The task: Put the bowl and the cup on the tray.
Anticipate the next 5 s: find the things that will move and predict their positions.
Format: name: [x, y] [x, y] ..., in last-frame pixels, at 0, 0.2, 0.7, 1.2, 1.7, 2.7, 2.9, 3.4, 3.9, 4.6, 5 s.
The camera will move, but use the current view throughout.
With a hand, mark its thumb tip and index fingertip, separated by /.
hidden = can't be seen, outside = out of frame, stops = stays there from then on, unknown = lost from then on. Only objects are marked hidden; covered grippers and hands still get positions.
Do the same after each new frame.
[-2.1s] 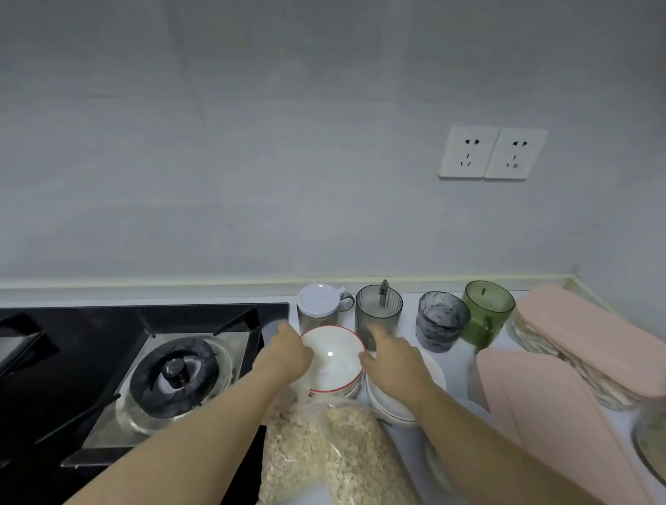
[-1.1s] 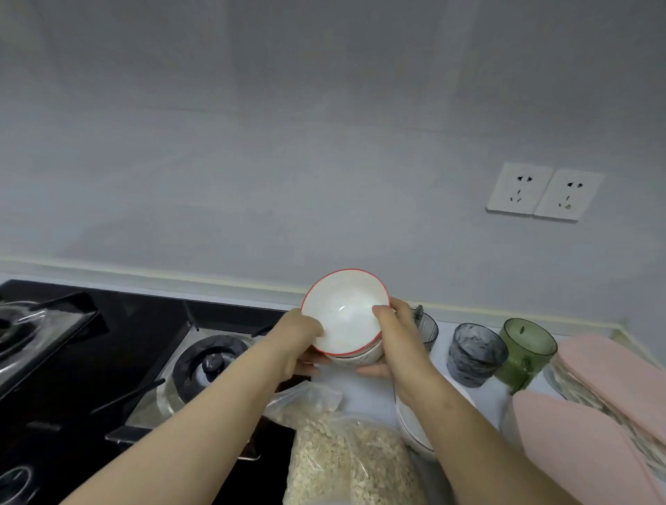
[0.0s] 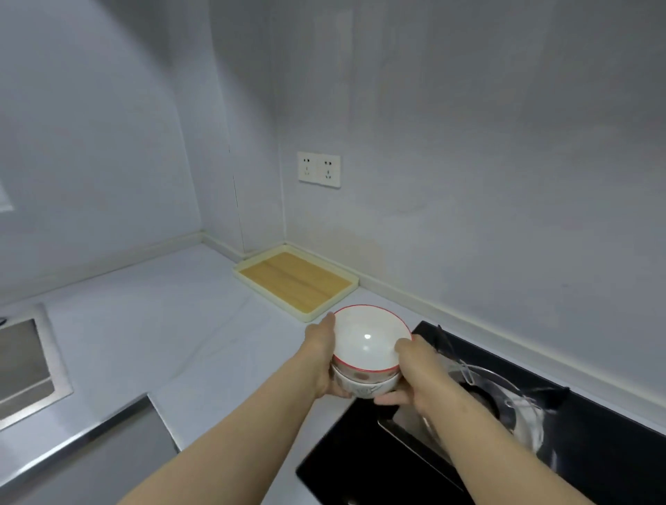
red-rimmed stacked bowls: [368, 349] [354, 318] [367, 292] [368, 288] [361, 287] stops
white stacked bowls: hidden hidden hidden hidden hidden hidden hidden hidden hidden [454, 412] [363, 298]
left hand: [334, 318]/[341, 332] [326, 291]/[327, 301] [349, 281]/[355, 279] [355, 272]/[356, 276] [374, 255]/[376, 251] unknown
right hand: [397, 352]/[395, 340] [380, 323]/[378, 317] [384, 301]/[385, 300] [385, 295]/[387, 298] [396, 277]/[400, 278] unknown

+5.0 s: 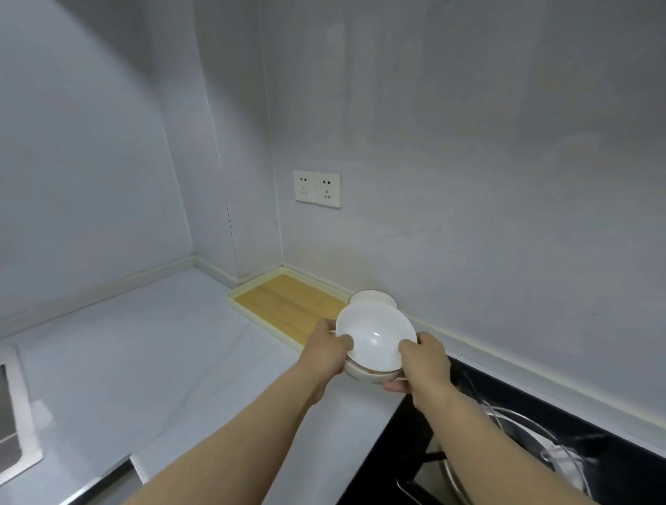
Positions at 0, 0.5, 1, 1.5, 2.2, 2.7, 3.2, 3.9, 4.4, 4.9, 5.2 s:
white stacked bowls: [375, 340] [369, 281] [373, 292] stops
left hand: [346, 339]/[344, 322] [347, 278]/[346, 276] [353, 286]/[351, 285] [353, 287]/[352, 289] [360, 274]/[362, 270] [508, 363]/[517, 365] unknown
right hand: [404, 350]/[396, 341] [390, 288]/[394, 285] [390, 296]/[395, 297] [395, 304]/[391, 305] [384, 287]/[403, 287] [530, 389]/[523, 388] unknown

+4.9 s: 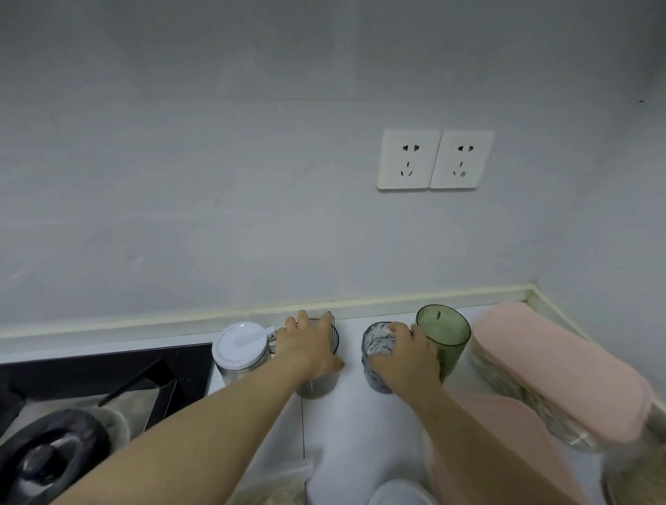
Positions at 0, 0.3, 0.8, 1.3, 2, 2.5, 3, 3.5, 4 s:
gray ribbed mug: [316, 359] [316, 364] [317, 370] [308, 379] [313, 371] [303, 336] outside hidden hidden
green ribbed mug: [442, 337] [442, 337] [439, 335] [438, 336] [438, 326] [395, 285] [11, 333] hidden hidden
left hand: [345, 361]/[327, 311] [344, 373]/[331, 314] [335, 379]/[335, 325] [341, 354]/[328, 346] [297, 345]/[315, 335] [279, 315]/[283, 333] outside unknown
right hand: [370, 352]/[391, 323] [359, 356]/[387, 314] [428, 353]/[447, 354] [429, 352]/[432, 371] [445, 331]/[447, 344] [398, 293]/[398, 313] outside unknown

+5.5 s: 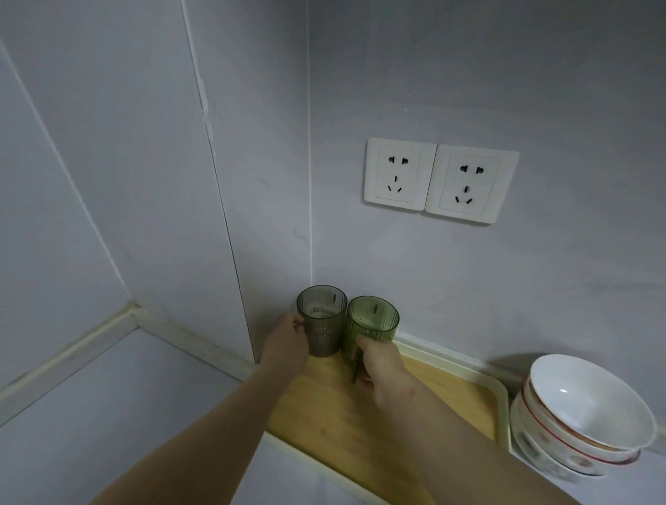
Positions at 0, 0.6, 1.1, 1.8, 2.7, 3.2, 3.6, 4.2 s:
left hand: [298, 325]/[304, 324] [338, 336]/[339, 324] outside unknown
right hand: [357, 338]/[353, 342] [398, 357]/[396, 364] outside unknown

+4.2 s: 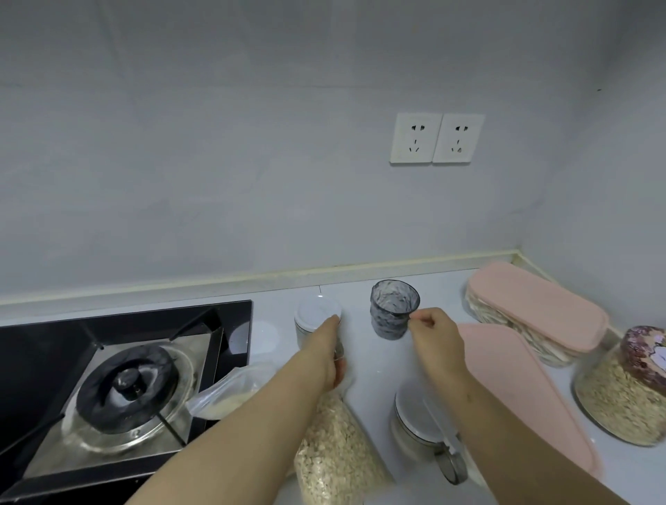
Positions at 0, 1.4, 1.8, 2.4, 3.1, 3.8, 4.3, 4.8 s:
white-lidded seasoning jar: [317, 325] [356, 438] [354, 448] [229, 459] hidden outside outside outside
white-lidded seasoning jar with white powder: [420, 421] [421, 416] [424, 421] [366, 374] outside outside outside outside
left hand: [339, 316]/[341, 337] [344, 440]/[361, 469] [330, 459]/[350, 491] [204, 450]/[217, 494] unknown
right hand: [414, 321]/[409, 313] [460, 473]/[449, 468] [442, 465]/[444, 497] [399, 413]/[407, 455] outside outside outside outside

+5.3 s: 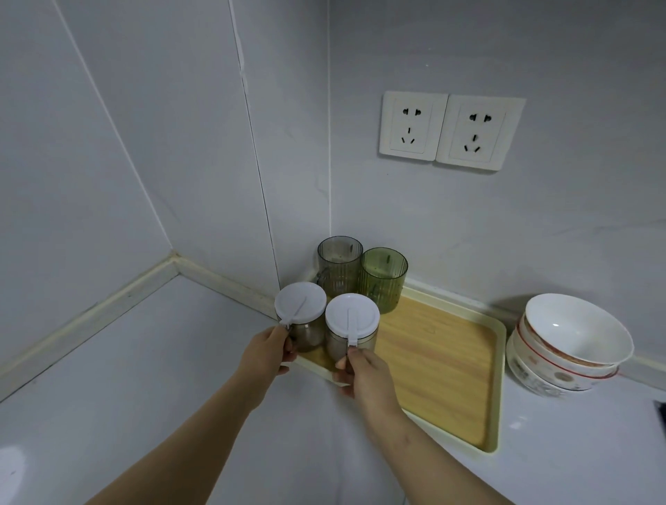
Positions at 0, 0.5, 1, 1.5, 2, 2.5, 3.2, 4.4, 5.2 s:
left hand: [280, 327]/[290, 345] [283, 328]/[296, 338] [273, 332]/[283, 336] [367, 349]/[384, 356] unknown
right hand: [351, 348]/[339, 364] [346, 351]/[334, 366] [335, 355]/[325, 365] [434, 371]/[434, 382] unknown

